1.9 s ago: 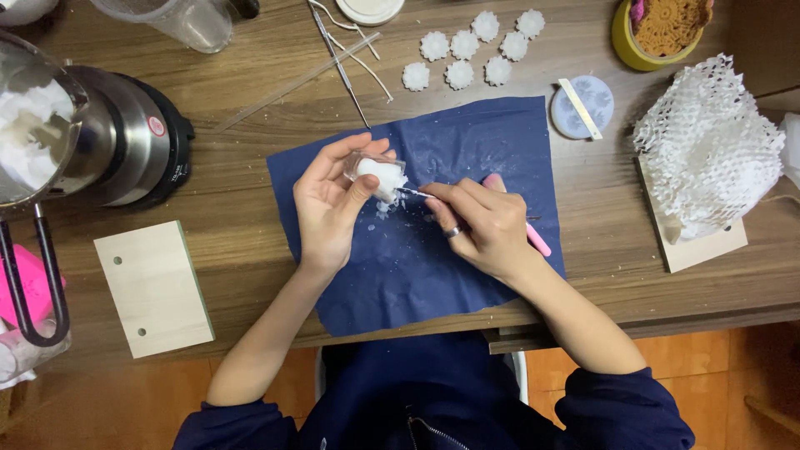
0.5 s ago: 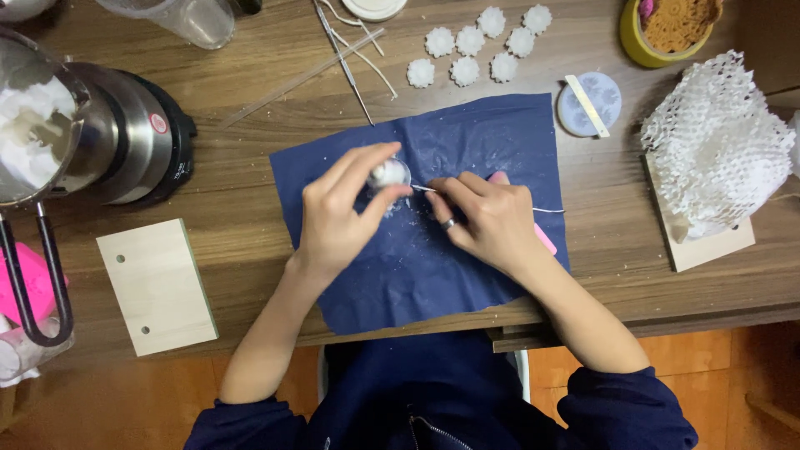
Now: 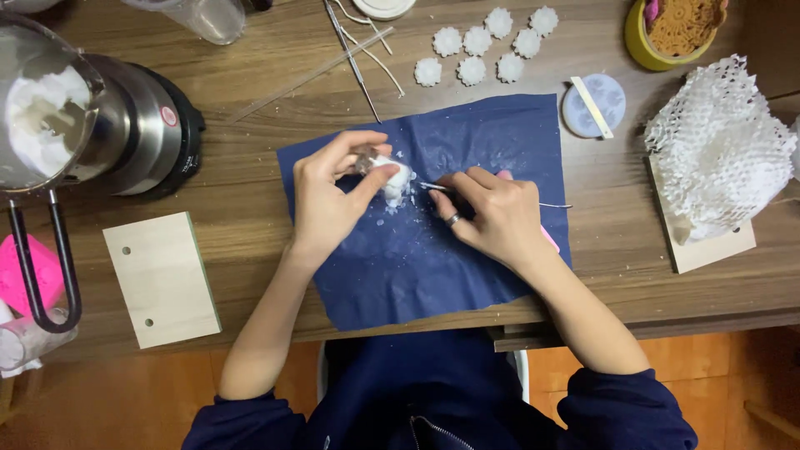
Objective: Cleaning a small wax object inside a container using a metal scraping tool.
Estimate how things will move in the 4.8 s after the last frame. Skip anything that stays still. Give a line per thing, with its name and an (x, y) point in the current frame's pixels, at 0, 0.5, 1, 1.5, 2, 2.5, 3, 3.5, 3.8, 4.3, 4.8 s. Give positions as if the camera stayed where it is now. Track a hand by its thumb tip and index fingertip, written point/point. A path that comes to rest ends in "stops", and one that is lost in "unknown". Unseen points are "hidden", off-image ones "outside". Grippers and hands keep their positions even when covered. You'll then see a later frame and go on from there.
small clear glass container: (379, 169) (357, 193) (372, 190) (402, 207) (370, 176) (387, 167) (393, 170) (411, 178) stops
thin metal scraping tool: (490, 196) (478, 205) (485, 206) (482, 224) (485, 199) (492, 202) (494, 198) (468, 206) (461, 205) stops
white wax lump: (391, 176) (357, 192) (375, 192) (405, 206) (372, 176) (392, 166) (398, 170) (416, 175) stops
left hand: (396, 165)/(385, 141) (348, 132)/(365, 173) (363, 139)/(386, 171) (397, 169)/(410, 185) (349, 143)/(379, 154) (393, 178)/(393, 143) (418, 199)/(404, 142) (429, 197)/(421, 155) stops
right hand: (437, 194)/(440, 190) (429, 205)/(426, 203) (436, 205)/(434, 197) (432, 212)/(426, 199) (439, 198)/(432, 192) (441, 208)/(439, 197) (445, 198)/(441, 189) (438, 199)/(430, 191) (437, 202)/(431, 181) (439, 203)/(430, 182) (443, 198)/(436, 181)

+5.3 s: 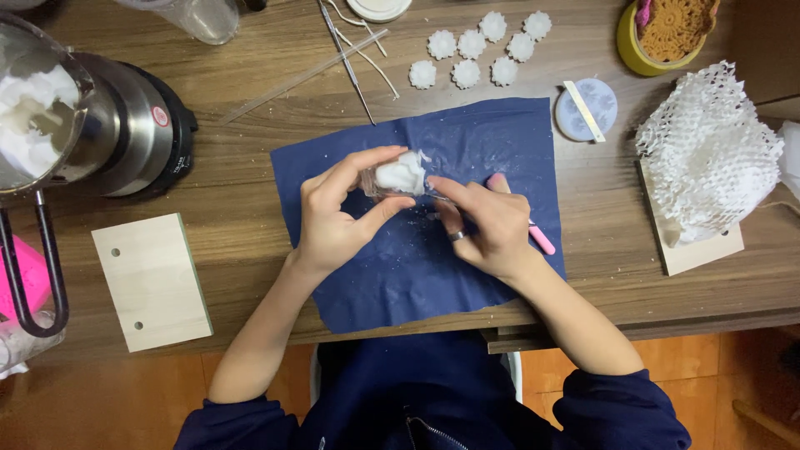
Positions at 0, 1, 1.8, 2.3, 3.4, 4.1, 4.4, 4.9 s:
small clear glass container: (394, 176) (396, 177) (395, 175) (369, 177) (379, 182) (367, 183) (377, 190) (386, 188)
thin metal scraping tool: (465, 205) (466, 204) (466, 204) (482, 203) (469, 206) (478, 207) stops
white wax lump: (398, 175) (398, 176) (396, 174) (377, 180) (382, 182) (375, 186) (381, 196) (394, 190)
left hand: (411, 196)/(398, 151) (417, 194)/(394, 159) (413, 192)/(393, 157) (358, 169)/(380, 151) (389, 179)/(381, 164) (365, 164)/(379, 162) (383, 171)/(388, 170) (392, 180)/(394, 169)
right hand: (441, 201)/(430, 181) (448, 198)/(429, 177) (459, 202)/(431, 178) (463, 194)/(444, 162) (454, 207)/(427, 173) (456, 199)/(431, 176) (457, 197)/(427, 183) (457, 192)/(429, 177)

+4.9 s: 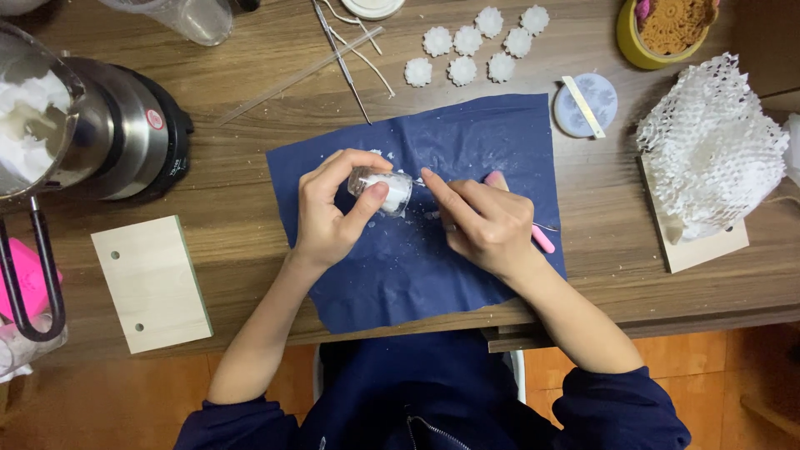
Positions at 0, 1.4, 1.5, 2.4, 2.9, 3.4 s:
small clear glass container: (380, 189) (382, 177) (372, 171) (394, 184) (394, 182) (377, 171)
thin metal scraping tool: (478, 204) (484, 203) (485, 202) (461, 213) stops
white wax lump: (390, 190) (388, 176) (379, 170) (400, 184) (402, 181) (423, 185)
left hand: (385, 180)/(388, 169) (381, 178)/(387, 158) (370, 173)/(376, 154) (406, 201)/(399, 171) (405, 200)/(396, 171) (377, 184)/(370, 157)
right hand: (453, 191)/(424, 176) (453, 187)/(432, 176) (446, 186)/(431, 178) (433, 210)/(427, 181) (423, 206)/(425, 201) (430, 200)/(438, 203)

